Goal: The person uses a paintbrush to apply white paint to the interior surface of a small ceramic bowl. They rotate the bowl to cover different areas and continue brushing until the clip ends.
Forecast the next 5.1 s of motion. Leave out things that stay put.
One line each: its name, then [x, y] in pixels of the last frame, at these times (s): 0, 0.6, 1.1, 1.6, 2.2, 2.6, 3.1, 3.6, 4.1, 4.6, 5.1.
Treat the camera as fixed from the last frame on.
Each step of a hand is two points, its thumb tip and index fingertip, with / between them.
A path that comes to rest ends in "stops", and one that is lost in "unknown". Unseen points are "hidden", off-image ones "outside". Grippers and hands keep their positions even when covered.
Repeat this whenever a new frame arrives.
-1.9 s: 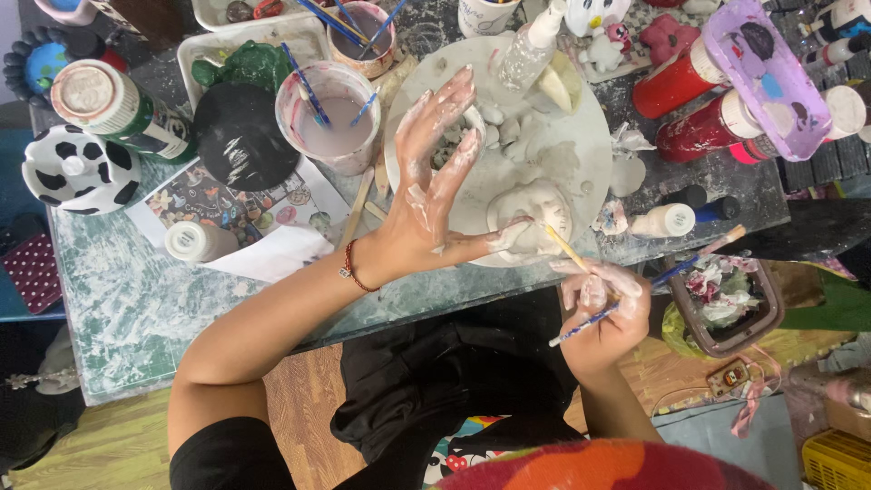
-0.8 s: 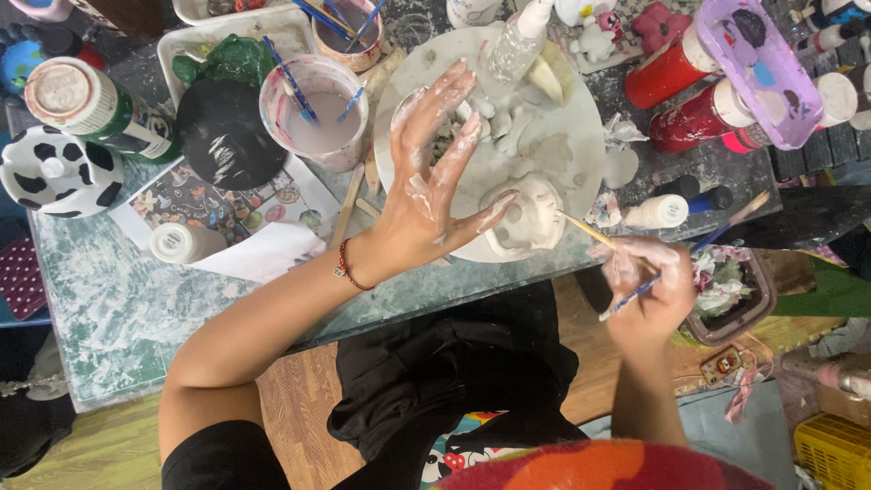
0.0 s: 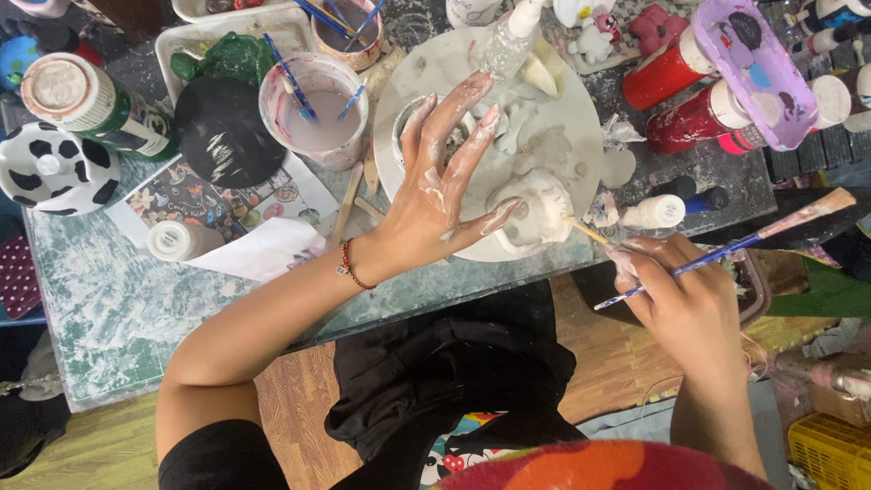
long blue paintbrush: [721, 252] [661, 273] [633, 253] [624, 256] [591, 258] [643, 260] [578, 277] [707, 257] [718, 252] [746, 263] [747, 256]
thin yellow sculpting tool: [596, 237] [562, 239] [537, 225] [539, 241] [501, 244] [558, 230] [498, 254] [596, 231] [594, 237] [612, 243] [616, 244]
left hand: [518, 207]/[489, 126] [527, 218]/[455, 138] [485, 214]/[473, 278] [492, 204]/[462, 254] [522, 198]/[452, 212] [523, 210]/[426, 122] [525, 210]/[431, 112] [527, 248]/[540, 160] [525, 257]/[547, 168] [528, 255]/[543, 165] [534, 262]/[572, 193]
right hand: [622, 277]/[628, 258] [596, 266]/[601, 258] [563, 250]/[569, 239] [567, 263]/[571, 249] [537, 270]/[540, 257] [589, 255]/[597, 248] [534, 276]/[536, 262] [625, 254]/[632, 247] [623, 272]/[618, 251] [640, 284]/[645, 264] [644, 270]/[651, 256]

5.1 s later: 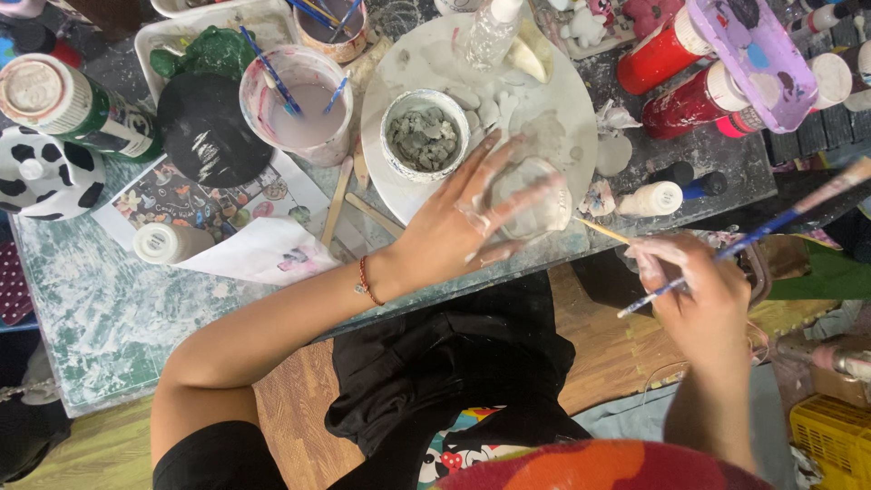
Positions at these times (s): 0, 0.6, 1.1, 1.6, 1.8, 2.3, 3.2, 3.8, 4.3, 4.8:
small pale clay bowl: [531, 199] [531, 199] [531, 199] [531, 199] [531, 199] [531, 199] [531, 199] [531, 199] [531, 199] [604, 173]
long blue paintbrush: [743, 242] [663, 229] [666, 227] [685, 232] [679, 233] [615, 248] [728, 243] [728, 233] [751, 217] [660, 234]
thin yellow sculpting tool: [610, 233] [549, 248] [534, 252] [552, 260] [534, 270] [543, 320] [583, 223] [589, 223] [635, 182] [588, 133]
left hand: [527, 253]/[562, 182] [516, 351]/[576, 314] [508, 359]/[571, 317] [510, 367]/[567, 340] [511, 371]/[568, 336] [504, 376]/[574, 342] [520, 251]/[530, 184] [519, 251]/[528, 181] [527, 253]/[526, 175] [533, 250]/[530, 166]
right hand: [638, 258]/[645, 244] [581, 253]/[587, 246] [574, 258]/[574, 249] [589, 266]/[594, 256] [574, 275]/[575, 264] [582, 301]/[577, 293] [619, 249]/[612, 233] [627, 241]/[631, 231] [647, 212]/[656, 197] [585, 235]/[620, 196]

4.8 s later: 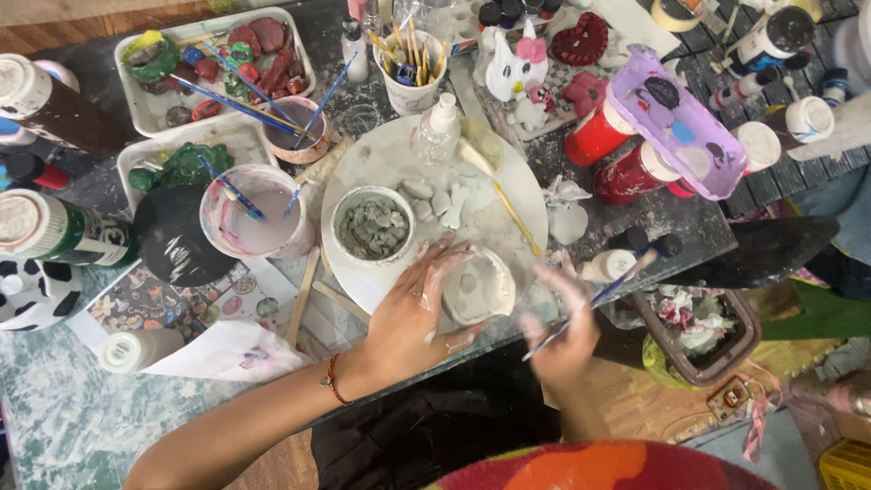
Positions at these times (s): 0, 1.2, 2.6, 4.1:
small pale clay bowl: [479, 286] [458, 215] [199, 49] [214, 50]
long blue paintbrush: [591, 305] [592, 224] [638, 118] [502, 166]
left hand: [481, 326]/[463, 254] [286, 217]/[407, 146] outside outside
right hand: [526, 309]/[551, 272] [529, 164]/[529, 106] [629, 47]/[634, 56] [443, 155]/[511, 109]

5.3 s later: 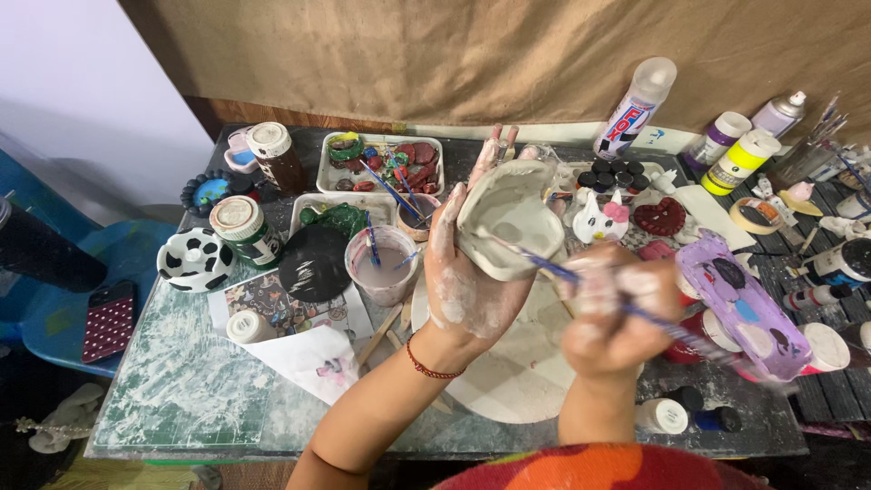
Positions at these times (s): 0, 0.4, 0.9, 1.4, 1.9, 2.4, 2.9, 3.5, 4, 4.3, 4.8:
small pale clay bowl: [510, 219] [516, 222] [523, 227] [525, 225] [527, 226] [532, 228] [527, 224] [528, 228] stops
long blue paintbrush: [629, 308] [599, 324] [645, 325] [696, 350] [668, 323] [677, 323] [703, 336] [666, 327] [650, 328] [659, 329] [667, 323]
left hand: [453, 183]/[504, 126] [460, 179]/[510, 126] [470, 170]/[522, 120] [475, 169]/[528, 120] [476, 173]/[529, 127] [489, 175]/[539, 132] [474, 172]/[535, 129] [484, 175]/[536, 132] [484, 171]/[541, 132] [480, 168]/[540, 133] [491, 168]/[543, 124]
right hand: [597, 295]/[619, 282] [565, 279]/[582, 290] [607, 289]/[621, 290] [661, 304]/[672, 302] [642, 290]/[648, 286] [650, 288]/[660, 281] [648, 310]/[660, 288] [638, 305]/[655, 293] [631, 313]/[645, 298] [639, 314]/[657, 295] [643, 316]/[665, 287]

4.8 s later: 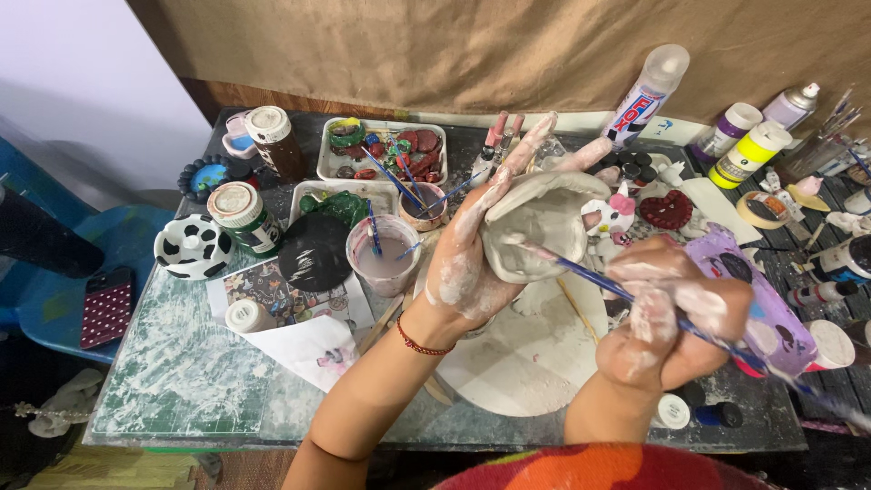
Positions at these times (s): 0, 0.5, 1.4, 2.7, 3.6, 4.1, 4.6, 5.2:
small pale clay bowl: [538, 226] [540, 226] [539, 228] [521, 212] [532, 214] [523, 212] [511, 209] [510, 209]
long blue paintbrush: [680, 324] [681, 334] [689, 317] [673, 312] [620, 306] [683, 303] [652, 329] [660, 327]
left hand: [500, 159]/[554, 113] [507, 168]/[553, 115] [502, 170]/[552, 123] [471, 161]/[525, 118] [479, 173]/[541, 145] [470, 177]/[505, 126] [482, 182]/[498, 123] [473, 183]/[494, 126]
right hand: [657, 317]/[678, 285] [645, 363]/[679, 302] [657, 335]/[691, 291] [635, 266]/[649, 258] [574, 259]/[595, 253] [668, 297]/[685, 273] [613, 310]/[640, 286] [636, 313]/[655, 286]

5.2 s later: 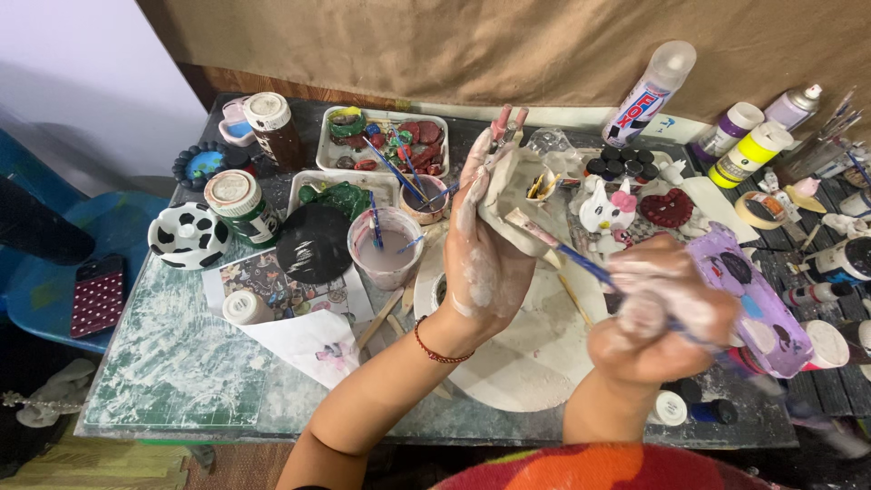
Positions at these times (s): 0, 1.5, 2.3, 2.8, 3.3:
long blue paintbrush: [670, 323] [673, 277] [721, 281] [714, 258] [694, 247]
left hand: [481, 173]/[502, 114] [482, 161]/[548, 144] [468, 164]/[549, 149] [458, 157]/[522, 110] [458, 156]/[559, 149]
right hand: [646, 308]/[664, 282] [639, 224]/[653, 224] [688, 242]/[697, 236] [696, 230]/[697, 225] [667, 230]/[671, 222]

